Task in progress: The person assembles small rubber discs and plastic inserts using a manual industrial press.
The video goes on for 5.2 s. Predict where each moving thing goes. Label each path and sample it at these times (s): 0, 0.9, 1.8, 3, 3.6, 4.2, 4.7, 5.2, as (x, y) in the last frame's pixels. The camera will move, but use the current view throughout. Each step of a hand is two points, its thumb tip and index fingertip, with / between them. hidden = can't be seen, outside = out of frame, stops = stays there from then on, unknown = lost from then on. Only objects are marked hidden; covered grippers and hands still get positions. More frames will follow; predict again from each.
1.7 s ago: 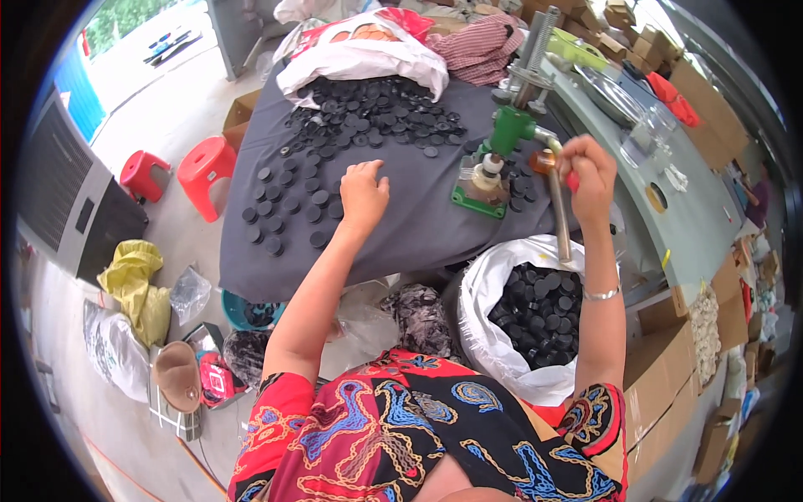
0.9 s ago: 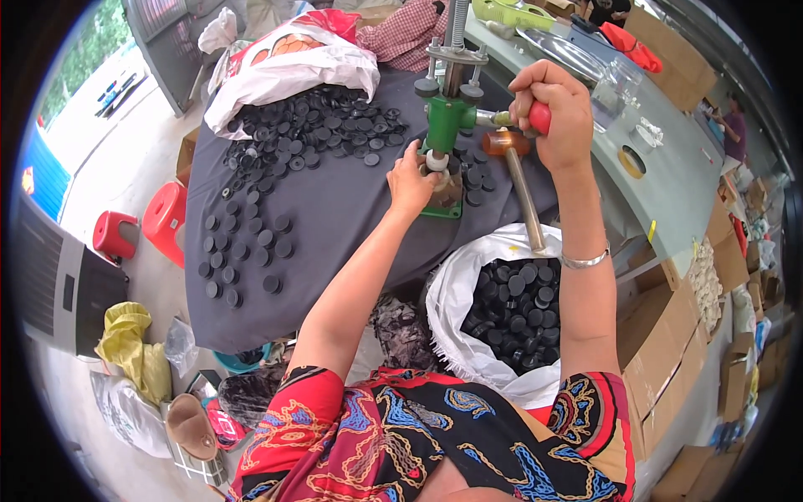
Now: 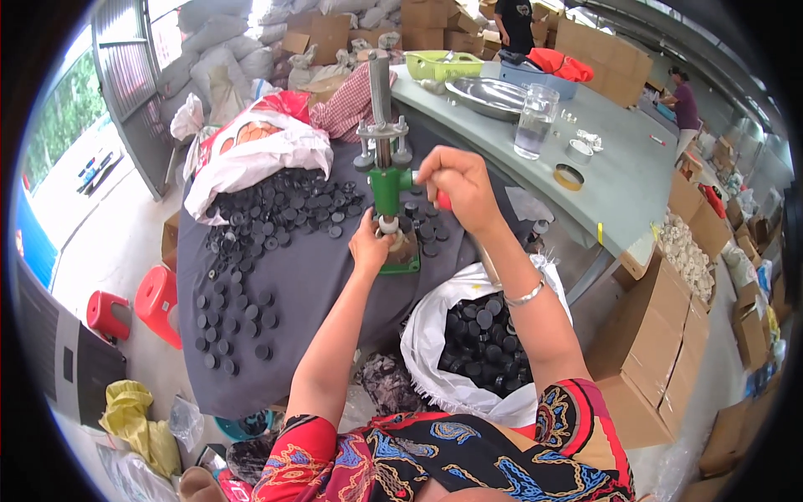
press lever with red knob: (434, 191) (439, 150) (440, 120) (443, 128) (421, 133) stops
black round disc: (383, 235) (370, 268) (332, 308) (391, 313) (337, 333) (337, 357) (332, 370) (337, 380)
left hand: (393, 236)/(370, 208) (374, 282)/(360, 242) (339, 325)/(311, 272) (385, 324)/(386, 299) (333, 349)/(320, 307) (334, 372)/(319, 324) (325, 376)/(327, 349) (321, 383)/(329, 360)
right hand: (437, 179)/(423, 186) (438, 107)/(422, 118) (451, 47)/(439, 63) (435, 69)/(428, 79) (347, 307)/(330, 274) (349, 365)/(329, 353) (351, 377)/(330, 369) (348, 386)/(329, 376)

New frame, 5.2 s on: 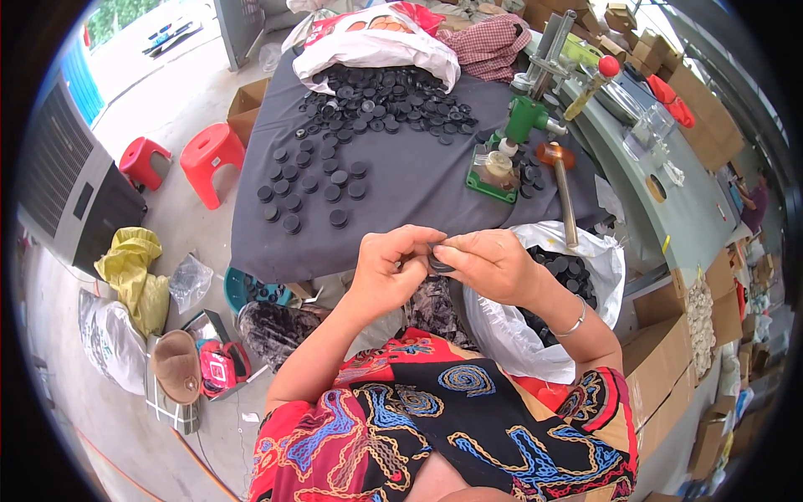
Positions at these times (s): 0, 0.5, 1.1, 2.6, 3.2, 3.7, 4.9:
black round disc: (440, 260) (443, 257) (444, 268) (429, 276) (428, 279) (425, 285) (420, 286)
left hand: (415, 260)/(439, 237) (425, 266)/(441, 231) (425, 272)/(446, 244) (426, 290)/(425, 267) (423, 294)/(420, 278) stops
right hand: (450, 269)/(443, 250) (446, 268)/(444, 247) (452, 277)/(446, 261) (444, 270)/(443, 266) (444, 277)/(449, 271) (446, 282)/(449, 277) (441, 285)/(436, 276)

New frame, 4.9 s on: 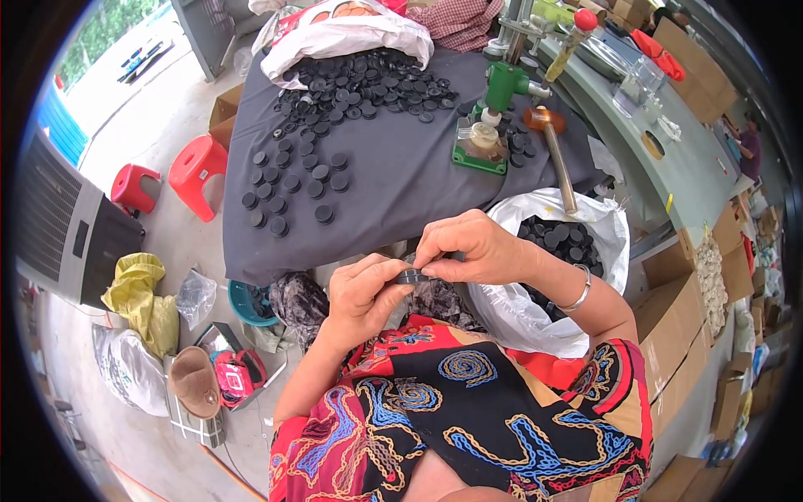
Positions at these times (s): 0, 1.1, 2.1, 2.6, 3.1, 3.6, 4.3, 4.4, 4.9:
black round disc: (409, 276) (411, 278) (414, 262) (413, 259) (411, 263) (414, 265) (417, 267) (419, 264) (450, 249)
left hand: (413, 287)/(407, 267) (411, 286)/(406, 264) (408, 264)/(413, 247) (413, 263)/(412, 251) (418, 269)/(410, 261) (412, 270)/(411, 260) (406, 269)/(412, 260) (403, 264)/(410, 256) (414, 263)/(418, 260)
right hand: (431, 272)/(423, 265) (433, 269)/(419, 265) (428, 270)/(422, 252) (431, 262)/(425, 252) (434, 268)/(426, 259) (435, 264)/(422, 259) (439, 261)/(422, 260) (435, 262)/(422, 258) (454, 247)/(448, 241)

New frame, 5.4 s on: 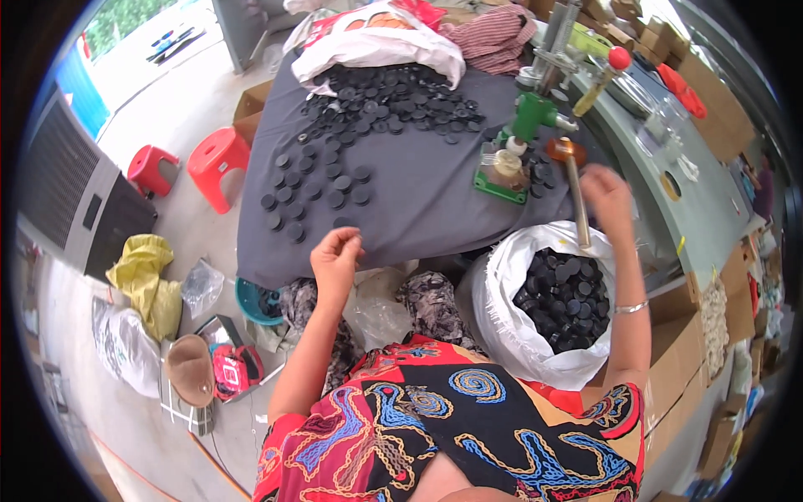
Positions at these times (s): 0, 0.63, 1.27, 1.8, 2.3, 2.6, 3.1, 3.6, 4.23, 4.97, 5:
press lever with red knob: (600, 83) (595, 82) (600, 82) (595, 118) (571, 159) (591, 121) (597, 90) (598, 87) (569, 162) (598, 97) (599, 96)
black round disc: (343, 225) (341, 228) (504, 159) (506, 160) hidden hidden hidden hidden hidden hidden hidden
black round disc: (360, 196) (360, 196) (360, 196) (360, 196) (381, 196) (393, 196) (414, 197) (505, 159) hidden hidden hidden
black round disc: (361, 174) (361, 174) (361, 174) (361, 174) (361, 174) (361, 174) (361, 174) (361, 174) (361, 174) (407, 188) (410, 189)
left hand: (357, 240)/(357, 234) (349, 234)/(336, 214) (502, 173)/(493, 141) (508, 168)/(493, 135) (407, 193)/(406, 172) (364, 212)/(364, 200) (419, 203)/(417, 184) (501, 172)/(495, 142) (477, 183)/(475, 157) (405, 194)/(406, 181) (408, 195)/(409, 180)
right hand: (585, 181)/(585, 175) (616, 31)/(601, 32) (617, 34)/(605, 44) (621, 112)/(610, 120) (574, 190)/(570, 198) (621, 99)/(611, 114) (620, 42)/(610, 52) (621, 44)/(611, 53) (559, 199)/(560, 206) (618, 51)/(611, 65) (617, 49)/(610, 63)

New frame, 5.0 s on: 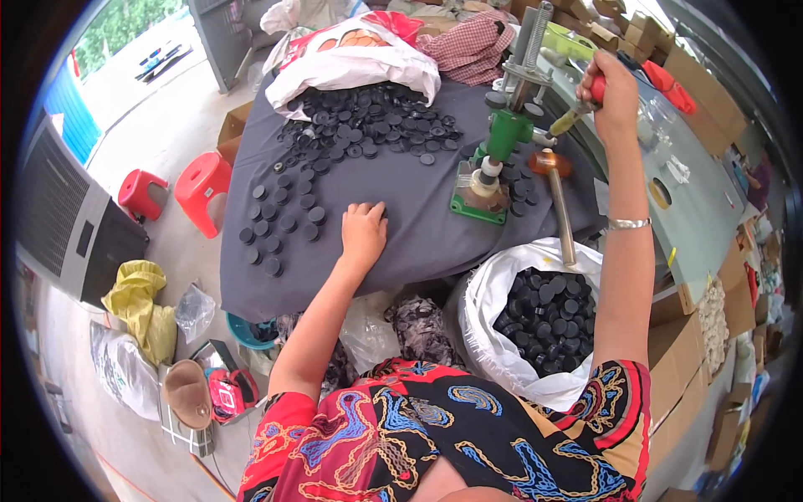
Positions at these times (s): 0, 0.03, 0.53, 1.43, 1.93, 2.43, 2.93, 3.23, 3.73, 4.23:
press lever with red knob: (576, 112) (577, 110) (576, 106) (543, 183) (567, 149) (585, 114) (576, 110) (578, 110) (543, 179) (567, 152)
black round disc: (383, 215) (386, 215) (473, 181) hidden hidden hidden hidden hidden hidden hidden
black round disc: (310, 232) (310, 232) (310, 232) (310, 232) (322, 234) (335, 235) (469, 185) (484, 177) hidden hidden
left hand: (383, 219)/(383, 206) (386, 220)/(386, 205) (472, 194)/(464, 156) (469, 195)/(454, 158) (332, 238)/(323, 233) (342, 243)/(336, 231) (469, 197)/(461, 164) (482, 188)/(470, 153) (464, 198)/(451, 163) (345, 231)/(334, 212)
right hand: (599, 55)/(592, 71) (598, 53)/(591, 69) (594, 46)/(588, 61) (539, 221)/(538, 229) (597, 121)/(591, 143) (604, 53)/(599, 69) (594, 50)/(589, 66) (598, 55)/(591, 71) (542, 221)/(543, 227) (589, 126)/(582, 147)

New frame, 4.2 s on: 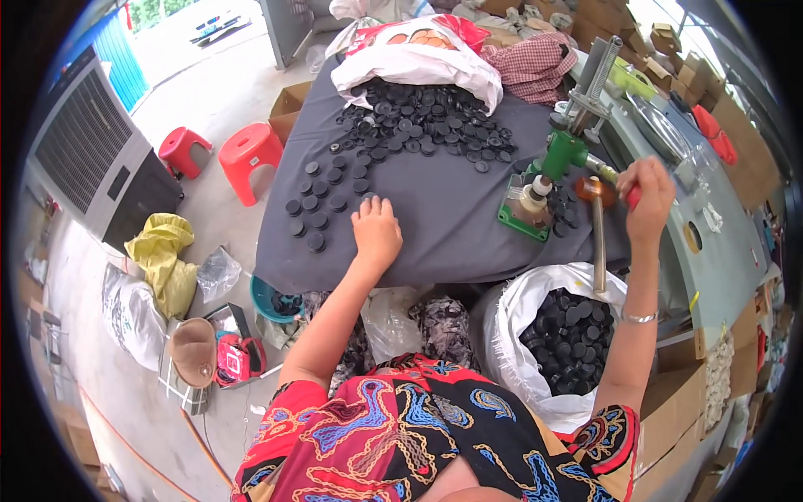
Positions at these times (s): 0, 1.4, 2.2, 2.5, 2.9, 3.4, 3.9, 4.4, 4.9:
press lever with red knob: (619, 182) (632, 148) (595, 208) (609, 190) (625, 155) (631, 143) (631, 144) (601, 203) (618, 181)
black round disc: (369, 200) (533, 194) hidden hidden hidden hidden hidden hidden hidden
black round disc: (315, 241) (315, 241) (315, 241) (314, 241) (313, 242) (482, 204) (536, 195) hidden hidden
black round disc: (338, 203) (338, 203) (338, 203) (338, 203) (338, 203) (338, 203) (338, 203) (338, 203) (360, 211)
left hand: (393, 220)/(385, 199) (528, 208)/(523, 167) (484, 218)/(483, 190) (344, 229)/(336, 211) (317, 252)/(310, 234) (486, 221)/(480, 180) (533, 206)/(527, 167) (522, 210)/(515, 172) (351, 209)/(342, 189)
right hand: (641, 162)/(632, 179) (659, 99)/(650, 115) (586, 241)/(582, 251) (631, 184)/(622, 204) (645, 110)/(639, 126) (654, 92)/(647, 107) (657, 96)/(650, 110) (600, 229)/(596, 241) (644, 163)/(636, 184)

